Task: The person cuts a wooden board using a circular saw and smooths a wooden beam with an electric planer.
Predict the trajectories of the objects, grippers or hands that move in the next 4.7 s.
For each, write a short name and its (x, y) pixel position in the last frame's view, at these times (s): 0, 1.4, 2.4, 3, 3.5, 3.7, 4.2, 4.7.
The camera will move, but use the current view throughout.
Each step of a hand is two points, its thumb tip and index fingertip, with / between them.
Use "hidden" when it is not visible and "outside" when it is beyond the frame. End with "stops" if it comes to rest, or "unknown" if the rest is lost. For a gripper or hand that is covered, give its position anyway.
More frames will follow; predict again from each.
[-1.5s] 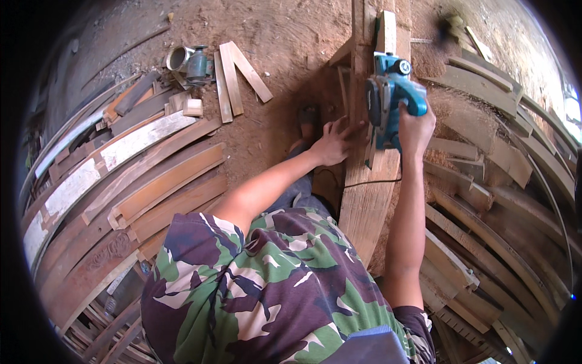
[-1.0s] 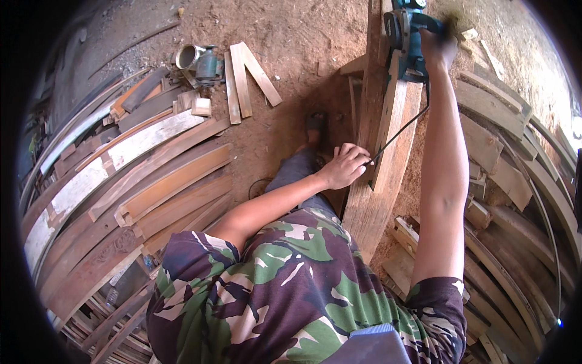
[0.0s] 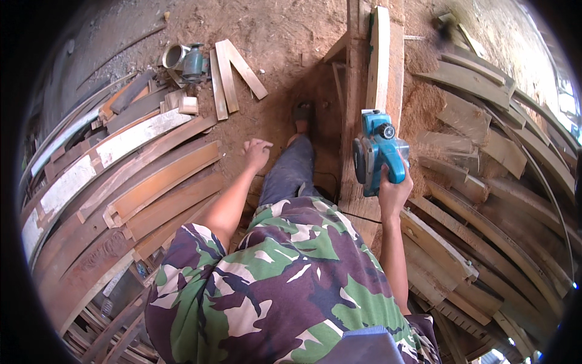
teal electric planer: (380, 153) (394, 69) (378, 219) (367, 211) (365, 208) (363, 205) (365, 212) (371, 225)
pale wooden beam with teal paint patches: (378, 77) (378, 77) (404, 60) (405, 118) (416, 149) (417, 147) (411, 125) (375, 85)
left hand: (265, 150)/(271, 146) (275, 115)/(279, 110) (384, 12)/(399, 28) (394, 83)/(398, 83) (391, 81)/(398, 81) (384, 81)/(365, 41) (404, 33)/outside (376, 46)/(355, 23)
right hand: (385, 165)/(396, 152) (396, 85)/(399, 83) (368, 231)/(375, 228) (360, 222)/(368, 218) (359, 221)/(366, 215) (357, 219)/(365, 214) (358, 224)/(364, 223) (362, 237)/(368, 236)

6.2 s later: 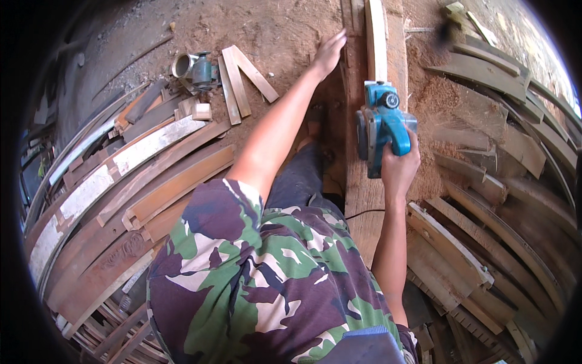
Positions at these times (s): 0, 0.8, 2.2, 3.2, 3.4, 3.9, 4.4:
teal electric planer: (384, 127) (374, 10) (388, 224) (378, 208) (380, 208) (378, 211) (378, 215)
pale wooden beam with teal paint patches: (376, 59) (376, 59) (368, 133) (375, 84) (376, 85) (367, 69) (367, 80)
left hand: (342, 38)/(346, 30) (353, 149)/(365, 133) (362, 126)/(383, 131) (358, 71)/(383, 75) (355, 69)/(386, 75) (345, 51)/(379, 57) (354, 58)/(381, 68)
right hand: (392, 142)/(404, 125) (392, 12)/(400, 7) (378, 225)/(385, 225) (373, 209)/(384, 203) (375, 208)/(386, 201) (373, 212)/(385, 210) (376, 216)/(391, 211)

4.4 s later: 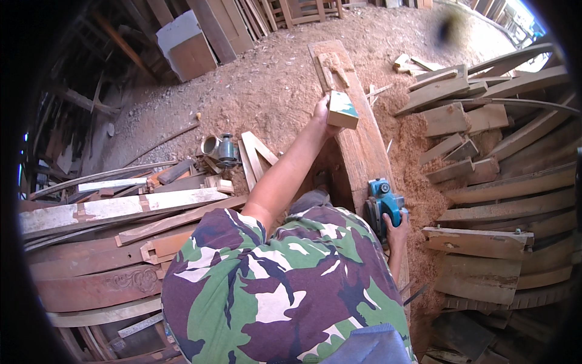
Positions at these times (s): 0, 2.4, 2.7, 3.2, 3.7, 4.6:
pale wooden beam with teal paint patches: (342, 109) (352, 83) (353, 80) (377, 93) (357, 92) (333, 101)
dark pencil: hidden hidden (483, 217) (438, 113) (387, 122) (391, 137)
left hand: (328, 93)/(346, 96) (341, 129)/(336, 88) (341, 134)/(331, 90) (346, 168)/(346, 124) (337, 168)/(332, 123) (331, 158)/(315, 115)
right hand: (385, 214)/(398, 210) (478, 282)/(512, 264) (467, 211)/(482, 204) (429, 100)/(431, 96) (385, 109)/(392, 104) (378, 133)/(380, 132)

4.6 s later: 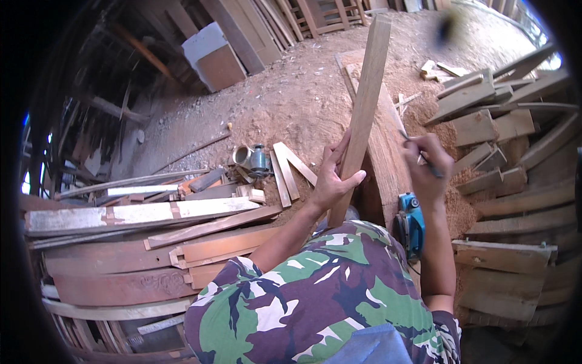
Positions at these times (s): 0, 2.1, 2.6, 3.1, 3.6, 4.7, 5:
teal electric planer: (410, 223) (410, 223) (416, 234) (428, 259) stops
pale wooden beam with teal paint patches: (363, 118) (279, 165) stops
dark grey weathered board: hidden hidden hidden hidden (485, 153) (392, 144) (389, 140)
left hand: (362, 174)/(346, 130) (382, 121)/(380, 101) (399, 135)/(391, 114) (396, 136)/(392, 117) (396, 137)/(393, 118) (367, 145)/(362, 142) (401, 156)/(392, 149)
right hand: (408, 151)/(410, 149) (523, 145)/(534, 151) (411, 243)/(416, 254) (479, 192)/(483, 195) (490, 170)/(495, 157) (392, 209)/(392, 205) (387, 204)/(399, 190)

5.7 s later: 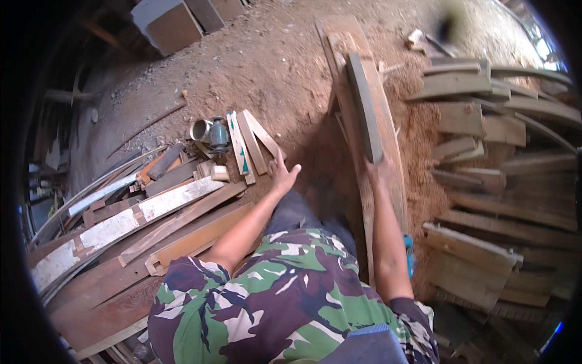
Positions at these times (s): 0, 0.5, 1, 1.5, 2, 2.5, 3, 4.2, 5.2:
teal electric planer: (409, 255) (400, 260) (399, 234) (386, 167) (369, 95) (363, 69) (386, 182) (360, 86) (413, 230)
left hand: (301, 167)/(278, 149) (360, 178)/(349, 147) (366, 170)/(357, 137) (358, 169)/(360, 144) (366, 182)/(363, 150) (367, 175)/(363, 144) (365, 177)/(363, 145) (369, 183)/(366, 153) (380, 119)/(350, 100)
right hand: (365, 162)/(381, 154) (396, 264)/(409, 265) (396, 250)/(404, 247) (391, 182)/(399, 162) (376, 100)/(381, 88) (366, 54)/(367, 50) (396, 206)/(402, 181) (375, 93)/(376, 81) (414, 232)/(419, 232)

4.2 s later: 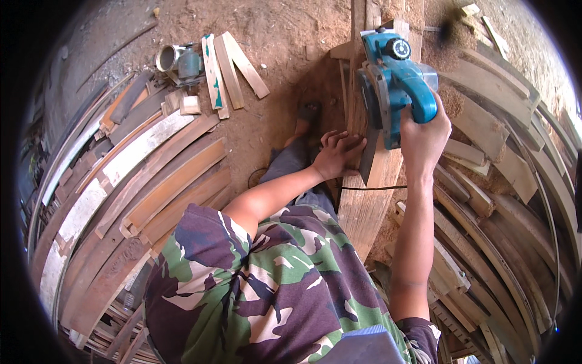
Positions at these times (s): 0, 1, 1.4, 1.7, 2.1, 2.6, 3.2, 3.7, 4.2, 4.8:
teal electric planer: (397, 86) (382, 251) (362, 272) (358, 264) (362, 249) (378, 247) (369, 218) (378, 194) (394, 146) (404, 85)
dark grey weathered board: (373, 136) (382, 101) (366, 152) (360, 157) (380, 140) (380, 128) stops
left hand: (356, 175)/(365, 142) (398, 112)/(368, 73) (373, 150)/(350, 117) (378, 161)/(359, 131) (391, 147)/(392, 118) (369, 239)/(386, 235) (375, 165)/(370, 137) (357, 146)/(356, 118) (357, 158)/(357, 126) (342, 184)/(344, 173)
right hand: (412, 106)/(422, 85) (382, 254)/(387, 252) (362, 275)/(363, 274) (354, 268)/(361, 266) (350, 259)/(364, 253) (373, 254)/(379, 248) (364, 229)/(372, 226) (378, 206)/(394, 195) (404, 151)/(417, 141) (427, 87)/(434, 84)

